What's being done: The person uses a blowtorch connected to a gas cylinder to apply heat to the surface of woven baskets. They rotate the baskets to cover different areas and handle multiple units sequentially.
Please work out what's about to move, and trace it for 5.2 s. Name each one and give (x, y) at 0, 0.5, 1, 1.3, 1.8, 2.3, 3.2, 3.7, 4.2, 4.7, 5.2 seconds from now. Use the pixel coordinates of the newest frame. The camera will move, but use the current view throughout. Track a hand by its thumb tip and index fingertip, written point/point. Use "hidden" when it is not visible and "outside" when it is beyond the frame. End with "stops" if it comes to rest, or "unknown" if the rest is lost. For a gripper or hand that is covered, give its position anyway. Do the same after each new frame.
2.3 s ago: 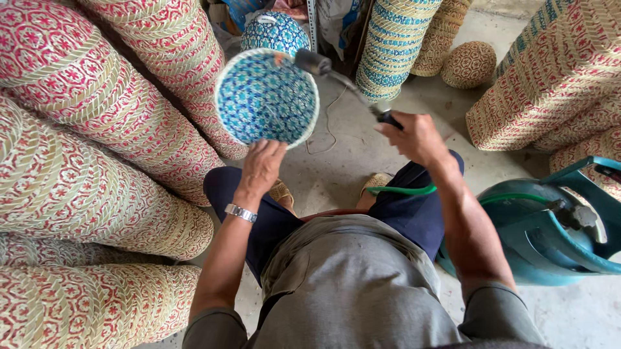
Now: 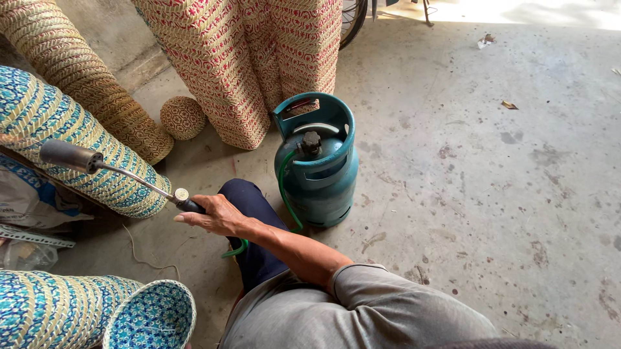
blue patterned dome-shaped woven basket: hidden (146, 316) (133, 321) (128, 320) (49, 312) (17, 321) (26, 323) (46, 311) (62, 309) (109, 307) (93, 311)
metal blowtorch with black handle and green hose: (131, 175) (128, 176) (124, 171) (119, 174) (95, 259) (98, 288) (111, 292) (97, 267) (117, 244) (84, 229) (88, 229)
right hand: (179, 220)/(189, 216) (179, 219)/(187, 212) (177, 217)/(186, 213) (174, 217)/(183, 214) (160, 254)/(175, 251) (157, 281)/(168, 265) (162, 276)/(174, 261) (149, 266)/(164, 249) (167, 245)/(180, 237) (142, 254)/(162, 247) (149, 231)/(163, 234)

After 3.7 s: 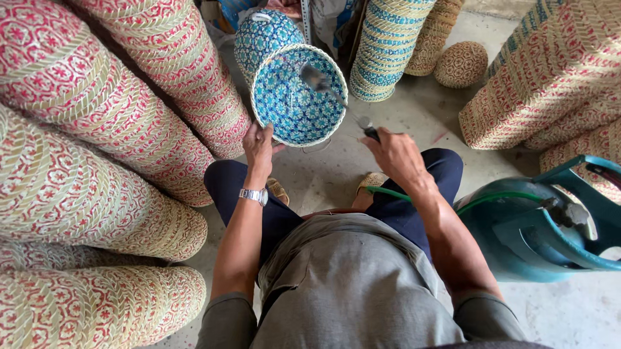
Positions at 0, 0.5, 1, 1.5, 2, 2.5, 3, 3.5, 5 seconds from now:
blue patterned dome-shaped woven basket: (299, 95) (300, 103) (322, 134) (318, 126) (245, 96) (253, 58) (257, 29) (273, 23) (273, 23)
metal blowtorch with black handle and green hose: (346, 107) (369, 109) (370, 79) (373, 82) (341, 139) (401, 58) (386, 62) (384, 57) (464, 9)
left hand: (271, 124)/(269, 114) (269, 129)/(273, 125) (280, 135)/(268, 130) (292, 148)/(294, 143) (212, 126)/(217, 113) (214, 90)/(221, 78) (227, 56)/(235, 54) (263, 34)/(237, 17) (350, 12)/outside
right hand: (364, 143)/(379, 145) (387, 146)/(394, 151) (368, 131)/(377, 141) (393, 125)/(391, 137) (380, 160)/(392, 174) (405, 103)/(400, 116) (394, 103)/(389, 116) (389, 95)/(384, 105) (432, 49)/(439, 48)

